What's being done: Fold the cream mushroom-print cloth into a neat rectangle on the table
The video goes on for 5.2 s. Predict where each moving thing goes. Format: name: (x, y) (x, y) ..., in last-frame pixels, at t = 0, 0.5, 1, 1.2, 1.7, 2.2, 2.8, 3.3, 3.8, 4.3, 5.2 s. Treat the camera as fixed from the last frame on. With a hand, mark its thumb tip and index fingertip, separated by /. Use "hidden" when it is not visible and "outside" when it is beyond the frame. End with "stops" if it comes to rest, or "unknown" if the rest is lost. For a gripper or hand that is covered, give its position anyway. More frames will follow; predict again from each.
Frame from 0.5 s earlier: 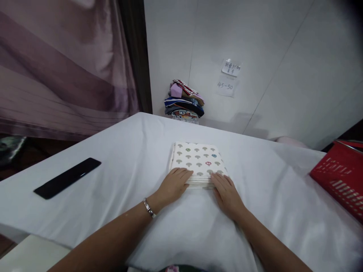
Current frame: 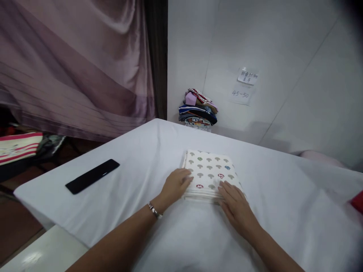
cream mushroom-print cloth: (211, 173) (211, 175) (208, 175) (208, 176) (209, 175) (214, 167) (214, 165) stops
left hand: (192, 179)/(193, 178) (191, 164)/(186, 164) (191, 156)/(187, 152) (194, 155)/(192, 150) (191, 157)/(186, 152) (198, 154)/(191, 148) (194, 170)/(188, 175) (195, 170)/(186, 176) (193, 172)/(185, 177) (206, 180)/(208, 178) (210, 180)/(210, 180)
right hand: (223, 201)/(216, 187) (208, 205)/(202, 189) (214, 165)/(216, 157) (212, 167)/(214, 160) (224, 168)/(227, 162) (232, 167)/(238, 161) (225, 182)/(222, 177) (225, 184)/(221, 180) (226, 185)/(221, 181) (231, 185)/(226, 181) (230, 183)/(225, 182)

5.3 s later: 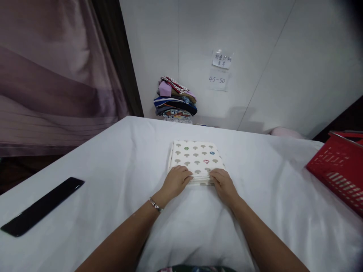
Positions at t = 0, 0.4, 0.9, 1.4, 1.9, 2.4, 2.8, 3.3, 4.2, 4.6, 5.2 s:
left hand: (192, 177)/(193, 178) (192, 177)/(193, 178) (191, 174)/(190, 178) (191, 178)/(192, 178) (190, 179)/(191, 178) (185, 177)/(190, 175) (187, 180)/(192, 176) (196, 190)/(201, 175) (176, 161)/(173, 166) (175, 162)/(172, 167) (174, 160)/(171, 164)
right hand: (213, 177)/(207, 176) (213, 176)/(208, 176) (211, 179)/(207, 176) (212, 179)/(206, 177) (211, 180)/(206, 178) (211, 179)/(205, 177) (210, 179)/(205, 179) (207, 169)/(202, 167) (192, 169)/(190, 161) (192, 160)/(189, 156) (173, 146)/(178, 145)

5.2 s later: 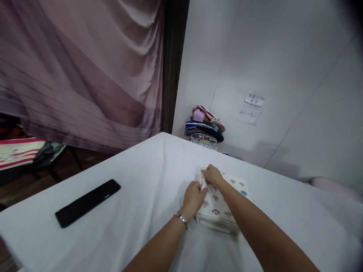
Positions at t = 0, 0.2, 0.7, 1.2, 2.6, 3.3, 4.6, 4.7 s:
left hand: (205, 189)/(202, 192) (206, 188)/(203, 193) (204, 189)/(202, 193) (207, 188)/(205, 191) (207, 201)/(202, 201) (212, 206)/(215, 209) (204, 200)/(199, 212) (205, 200)/(199, 211)
right hand: (203, 171)/(207, 171) (204, 171)/(207, 170) (207, 166)/(204, 165) (203, 159)/(206, 169) (200, 163)/(201, 163) (202, 160)/(206, 165) (204, 174)/(203, 168) (209, 182)/(207, 175)

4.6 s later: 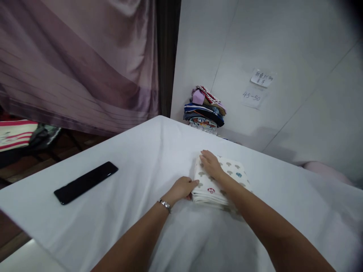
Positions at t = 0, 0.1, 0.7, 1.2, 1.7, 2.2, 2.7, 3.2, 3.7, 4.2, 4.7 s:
cream mushroom-print cloth: (221, 181) (221, 181) (225, 182) (225, 182) (224, 181) (226, 181) (224, 179) (221, 179) (244, 197) (246, 192) (244, 192)
left hand: (200, 182)/(194, 192) (200, 182)/(195, 192) (203, 186)/(192, 194) (201, 192)/(192, 198) (200, 187)/(194, 187) (205, 186)/(206, 178) (207, 187)/(207, 180) (203, 176)/(195, 166) (234, 228)/(232, 217) (215, 190)/(218, 180) (208, 186)/(214, 179)
right hand: (201, 158)/(199, 153) (205, 166)/(203, 159) (213, 192)/(208, 189) (211, 203)/(206, 195) (211, 203)/(205, 196) (209, 202)/(203, 196) (243, 211)/(237, 200) (247, 194)/(248, 186) (266, 183)/(262, 172) (247, 225)/(242, 209) (247, 228)/(237, 213)

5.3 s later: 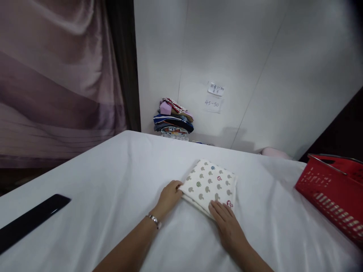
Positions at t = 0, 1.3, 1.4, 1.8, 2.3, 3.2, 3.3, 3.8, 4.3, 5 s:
cream mushroom-print cloth: (210, 186) (212, 184) (212, 184) (212, 185) (203, 188) (200, 184) (199, 184) (201, 184) stops
left hand: (179, 190)/(184, 186) (197, 189)/(197, 178) (198, 188)/(197, 178) (193, 179)/(189, 175) (181, 173)/(179, 169) (206, 214)/(211, 207) stops
right hand: (224, 223)/(209, 206) (215, 211)/(213, 196) (218, 215)/(215, 199) (238, 204)/(233, 193) (227, 212)/(222, 204) (232, 195)/(226, 189) (230, 194)/(223, 189) (227, 198)/(221, 190) (226, 202)/(219, 198) (219, 211)/(212, 206)

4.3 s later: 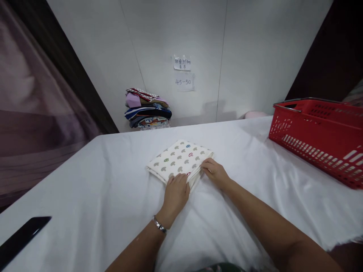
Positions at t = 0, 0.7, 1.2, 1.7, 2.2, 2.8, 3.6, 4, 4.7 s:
right hand: (204, 169)/(199, 168) (200, 178)/(193, 176) (198, 178)/(191, 176) (199, 178)/(193, 177) (199, 177)/(194, 172) (199, 178)/(192, 176) (209, 166)/(203, 162) (219, 156)/(216, 151) (211, 155)/(207, 151)

